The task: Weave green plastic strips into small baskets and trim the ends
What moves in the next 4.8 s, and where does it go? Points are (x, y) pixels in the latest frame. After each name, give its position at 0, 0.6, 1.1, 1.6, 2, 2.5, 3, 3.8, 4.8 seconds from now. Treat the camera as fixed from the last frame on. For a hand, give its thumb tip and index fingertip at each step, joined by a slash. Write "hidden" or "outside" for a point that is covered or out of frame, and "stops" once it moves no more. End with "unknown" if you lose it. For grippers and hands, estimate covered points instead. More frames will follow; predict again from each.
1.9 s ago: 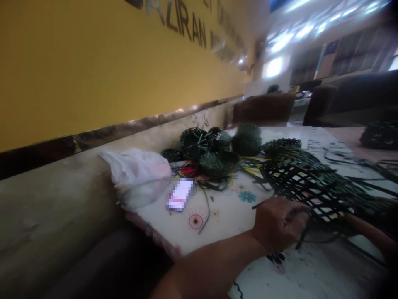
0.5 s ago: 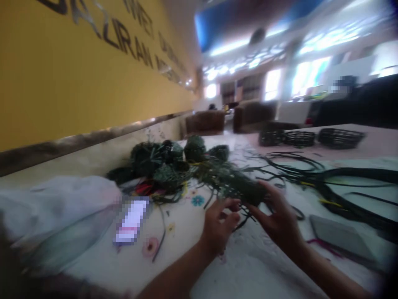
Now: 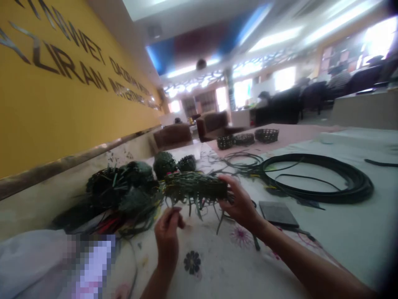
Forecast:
half-woven green basket with loose strip ends: (197, 189) (199, 229) (179, 236) (181, 236) (188, 234) (189, 234) (190, 232) (195, 233) (190, 231)
left hand: (176, 212)/(179, 210) (150, 208)/(155, 198) (170, 220)/(177, 199) (172, 216)/(177, 196) (176, 218)/(182, 195) (177, 217)/(184, 196) (184, 216)/(190, 205) (197, 221)/(197, 209) (190, 219)/(189, 203)
right hand: (223, 197)/(219, 178) (224, 201)/(210, 186) (209, 209)/(202, 200) (202, 218)/(197, 231) (208, 214)/(204, 223) (207, 217)/(207, 224) (207, 215)/(208, 226) (202, 227)/(203, 230) (246, 209)/(237, 202)

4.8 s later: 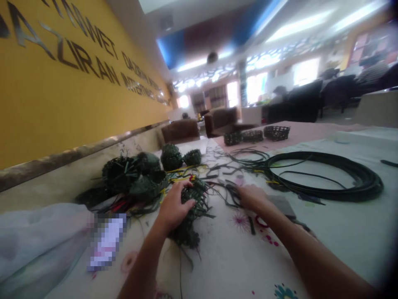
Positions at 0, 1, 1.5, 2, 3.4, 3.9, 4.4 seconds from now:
half-woven green basket with loose strip ends: (192, 210) (181, 205) (182, 205) (184, 207) (185, 209) stops
black-handled scissors: (233, 191) (226, 196) (220, 200) (215, 196) (211, 210) (208, 210) (204, 211)
left hand: (192, 200)/(192, 187) (183, 194)/(182, 184) (183, 192)/(182, 182) (184, 192)/(180, 176) (187, 192)/(180, 175) (185, 196)/(179, 176) (186, 196)/(179, 177)

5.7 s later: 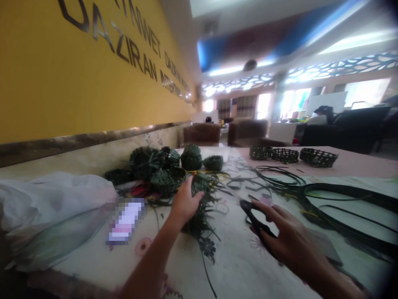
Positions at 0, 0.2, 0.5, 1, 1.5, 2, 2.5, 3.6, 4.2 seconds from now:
black-handled scissors: (253, 216) (267, 211) (272, 215) stops
left hand: (202, 193)/(195, 176) (195, 192)/(189, 176) (201, 197)/(194, 178) (200, 197)/(194, 179) (202, 204)/(199, 180) (202, 204)/(200, 181) (203, 203)/(201, 180) (203, 203)/(202, 182) (204, 205)/(204, 183)
right hand: (258, 221)/(252, 200) (270, 216)/(266, 203) (240, 205)/(235, 203) (212, 203)/(210, 201) (212, 196)/(215, 201) (211, 200)/(216, 205) (210, 203)/(215, 207) (208, 202)/(212, 199) (210, 204)/(213, 207)

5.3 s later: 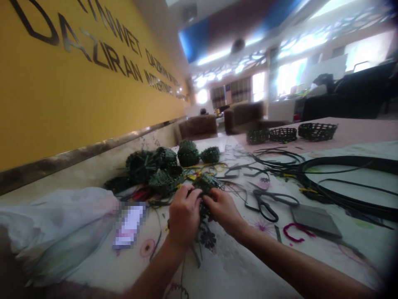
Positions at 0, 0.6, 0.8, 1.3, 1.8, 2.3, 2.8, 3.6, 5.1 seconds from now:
left hand: (197, 196)/(202, 190) (198, 199)/(205, 195) (201, 198)/(206, 195) (199, 196)/(203, 195) (197, 198)/(195, 184) (198, 200)/(197, 186) (201, 201)/(203, 194) (196, 201)/(194, 190) (196, 199)/(201, 195)

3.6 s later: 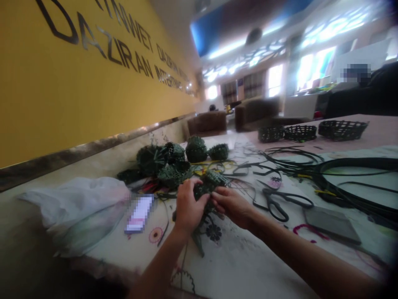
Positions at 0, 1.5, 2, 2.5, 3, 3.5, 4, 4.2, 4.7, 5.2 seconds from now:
half-woven green basket with loose strip ends: (206, 200) (212, 200) (211, 200) (213, 201) (211, 201) (209, 200) (210, 202) (209, 201) (214, 202) (217, 200)
left hand: (203, 194)/(202, 184) (203, 192)/(208, 189) (203, 193)/(207, 187) (206, 195)/(207, 187) (204, 193)/(205, 185) (202, 196)/(202, 183) (202, 195)/(202, 184) (202, 194)/(204, 190) (206, 194)/(209, 192) (212, 196)/(216, 196)
right hand: (210, 193)/(216, 200) (210, 196)/(217, 200) (210, 194)/(216, 200) (213, 194)/(223, 205) (210, 194)/(216, 199) (207, 199)/(217, 204) (207, 197)/(217, 205) (207, 197)/(220, 204) (212, 196)/(224, 213) (216, 197)/(225, 206)

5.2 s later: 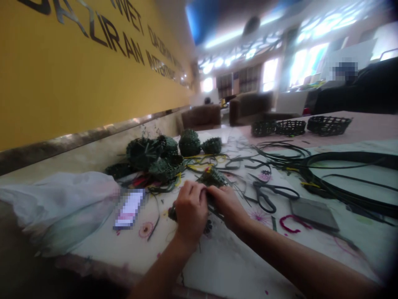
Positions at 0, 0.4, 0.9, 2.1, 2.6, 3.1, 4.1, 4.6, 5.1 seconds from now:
half-woven green basket with loose strip ends: (209, 194) (202, 196) (201, 197) (203, 197) (202, 196) (202, 196) (203, 196) (206, 195) (206, 195)
left hand: (203, 190)/(207, 189) (193, 186)/(193, 178) (191, 189)/(192, 179) (192, 188)/(195, 190) (193, 186)/(196, 189) (192, 188)/(195, 190) (192, 190)/(194, 193) (195, 191)/(198, 194) (199, 193)/(203, 196)
right hand: (208, 191)/(216, 200) (202, 188)/(211, 200) (199, 191)/(207, 202) (199, 193)/(209, 203) (200, 193)/(211, 203) (201, 194)/(210, 204) (201, 195)/(210, 205) (203, 196)/(212, 207) (204, 194)/(214, 205)

